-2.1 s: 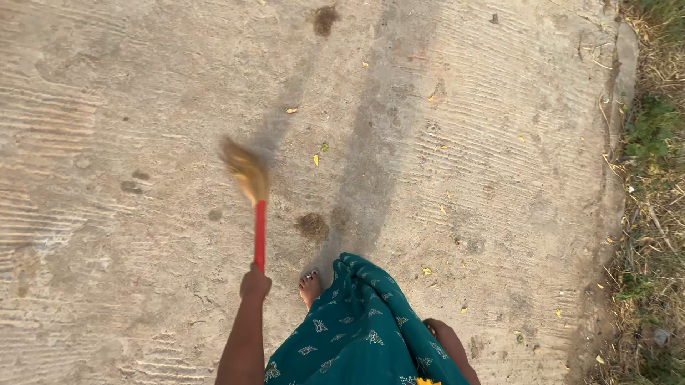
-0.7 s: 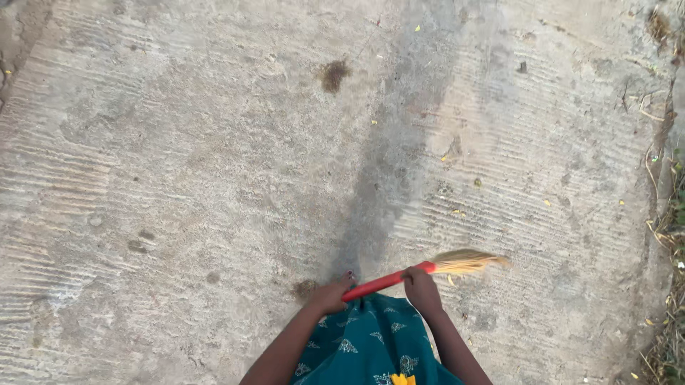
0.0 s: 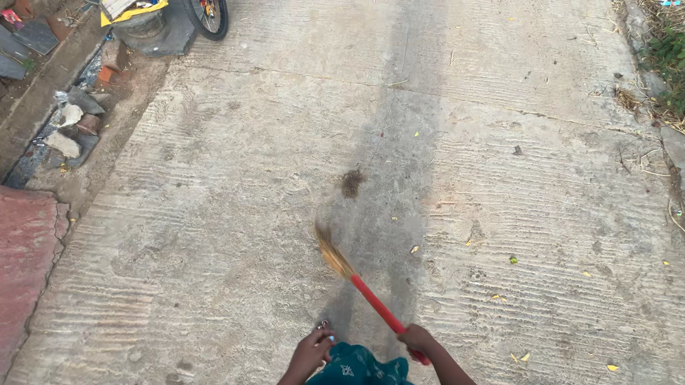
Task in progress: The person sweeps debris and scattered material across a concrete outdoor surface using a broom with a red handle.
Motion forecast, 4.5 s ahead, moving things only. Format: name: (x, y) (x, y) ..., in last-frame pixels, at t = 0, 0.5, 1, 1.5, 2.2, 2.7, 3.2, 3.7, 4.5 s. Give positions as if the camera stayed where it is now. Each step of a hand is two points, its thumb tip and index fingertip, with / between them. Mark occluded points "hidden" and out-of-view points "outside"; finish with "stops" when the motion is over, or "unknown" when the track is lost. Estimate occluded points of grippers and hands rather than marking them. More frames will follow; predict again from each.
grass broom with red handle: (361, 284) (427, 274) (337, 229) (465, 196) (436, 163) (336, 99) (446, 131) (347, 76) (423, 40)
left hand: (333, 339)/(334, 335) (276, 292)/(281, 287) (256, 274)/(261, 272) (286, 198)/(289, 198) (284, 132)/(286, 130) (294, 66)/(297, 65) (288, 57)/(290, 59) (309, 39)/(311, 39) outside
right hand: (393, 335)/(402, 343) (402, 312)/(410, 318) (370, 275)/(378, 274) (426, 231)/(428, 242) (430, 197)/(430, 210) (360, 139)/(365, 142) (420, 146)/(415, 158) (372, 111)/(375, 110) (416, 74)/(424, 79)

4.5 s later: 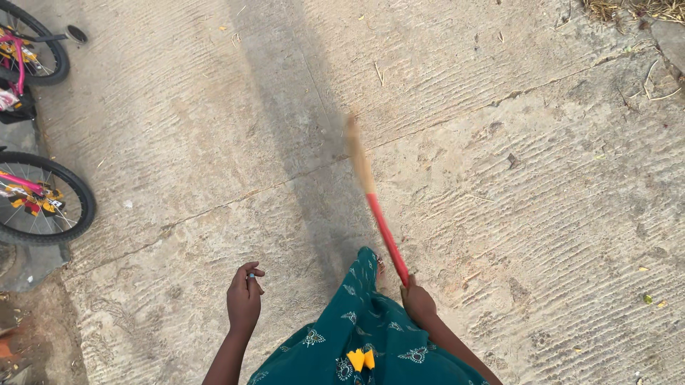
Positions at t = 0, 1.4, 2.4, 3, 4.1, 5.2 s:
grass broom with red handle: (374, 203) (430, 123) (591, 153) (659, 210) (666, 143) outside
left hand: (251, 277)/(257, 264) (306, 86)/(308, 78) (444, 4)/(448, 2) (613, 3)/(629, 1) outside outside
right hand: (401, 285)/(411, 275) (450, 175)/(456, 176) (554, 185)/(557, 196) (629, 249)/(634, 260) (608, 185)/(612, 191) (658, 239)/(660, 256)

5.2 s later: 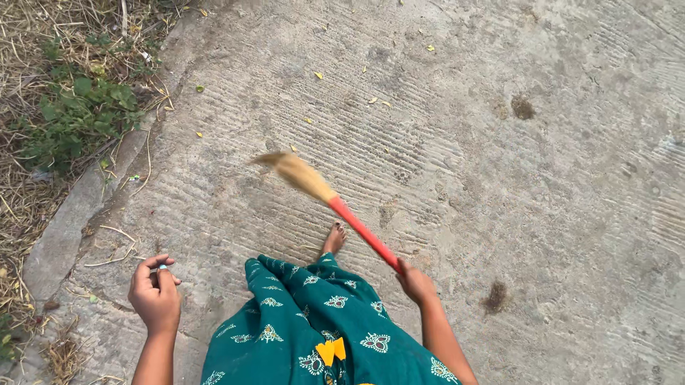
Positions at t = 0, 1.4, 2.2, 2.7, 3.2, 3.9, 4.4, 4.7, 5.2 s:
grass broom with red handle: (338, 205) (491, 145) (481, 56) (358, 58) outside outside outside outside outside
left hand: (161, 270)/(166, 259) (258, 66)/(261, 61) (271, 18)/(273, 13) outside outside outside outside outside outside
right hand: (396, 275)/(399, 257) (466, 161)/(463, 169) (457, 112)/(472, 109) (409, 91)/(406, 86) (515, 35)/(522, 39) (485, 31)/(482, 24) (495, 16)/(499, 22) outside outside

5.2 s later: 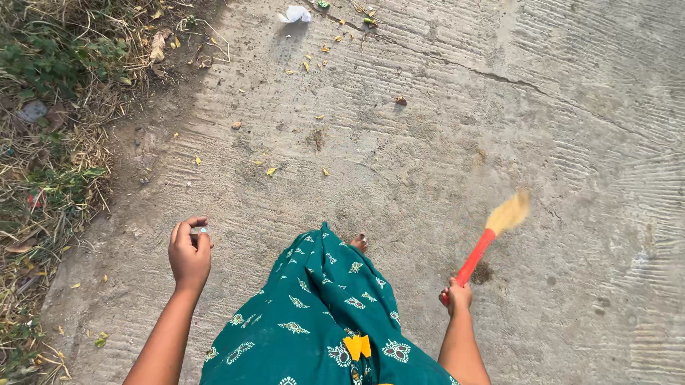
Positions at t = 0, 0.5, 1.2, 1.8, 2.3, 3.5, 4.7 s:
grass broom with red handle: (486, 238) (328, 195) (471, 139) (454, 67) (440, 76) (362, 18) outside
left hand: (202, 232)/(204, 221) (238, 186)/(239, 176) (317, 132)/(316, 123) (328, 96)/(328, 88) (331, 23)/(331, 17) outside outside
right hand: (452, 274)/(459, 277) (391, 232)/(386, 217) (467, 183)/(467, 186) (492, 138)/(499, 123) (450, 118)/(454, 118) (427, 33)/(417, 27) outside

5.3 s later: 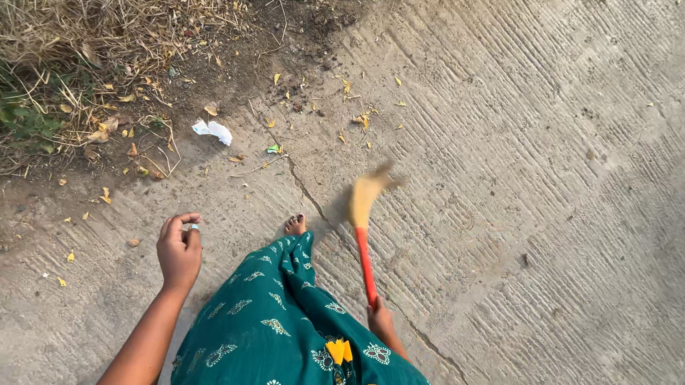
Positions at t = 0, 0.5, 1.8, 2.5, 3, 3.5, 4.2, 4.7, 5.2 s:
grass broom with red handle: (361, 235) (425, 159) (454, 125) (474, 19) (344, 92) outside (228, 36) (292, 34) (266, 90)
left hand: (192, 228)/(197, 218) (206, 160)/(210, 150) (287, 169)/(284, 159) (294, 150)/(291, 138) (269, 110)/(268, 98) (231, 105)/(227, 92) (298, 128)/(288, 123) (375, 110)/(367, 112) (502, 80)/(495, 87)
right hand: (369, 296)/(376, 291) (442, 245)/(454, 230) (456, 167)/(459, 170) (494, 89)/(501, 82) (408, 115)/(403, 105) (439, 39)/(444, 31) (321, 0)/(319, 5) (291, 2)/(295, 1) (349, 22)/(339, 24)

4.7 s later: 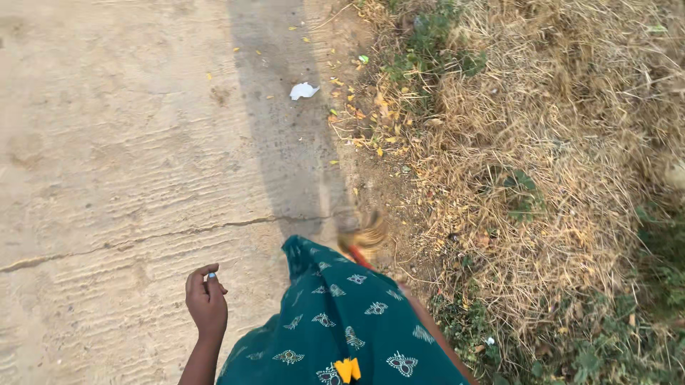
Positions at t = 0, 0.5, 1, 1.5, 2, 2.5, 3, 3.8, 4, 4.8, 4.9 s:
grass broom with red handle: (355, 253) (302, 199) (311, 315) (420, 191) (338, 224) (474, 151) (271, 213) (272, 92) (200, 166) (279, 67) (208, 61)
left hand: (211, 275)/(217, 267) outside outside (258, 344)/(257, 334) (250, 337)/(246, 329) (238, 295)/(234, 290) (219, 243)/(219, 238) (158, 240)/(165, 240) (163, 240)/(163, 240) (256, 128)/(260, 132) (248, 124)/(248, 129)
right hand: (380, 265)/(381, 269) (337, 309)/(342, 299) (375, 326)/(378, 318) (416, 255)/(424, 250) (399, 239)/(399, 235) (444, 198)/(442, 206) (350, 218)/(348, 208) (303, 177)/(306, 177) (294, 181)/(297, 170) (278, 140)/(281, 144) (246, 146)/(249, 140)

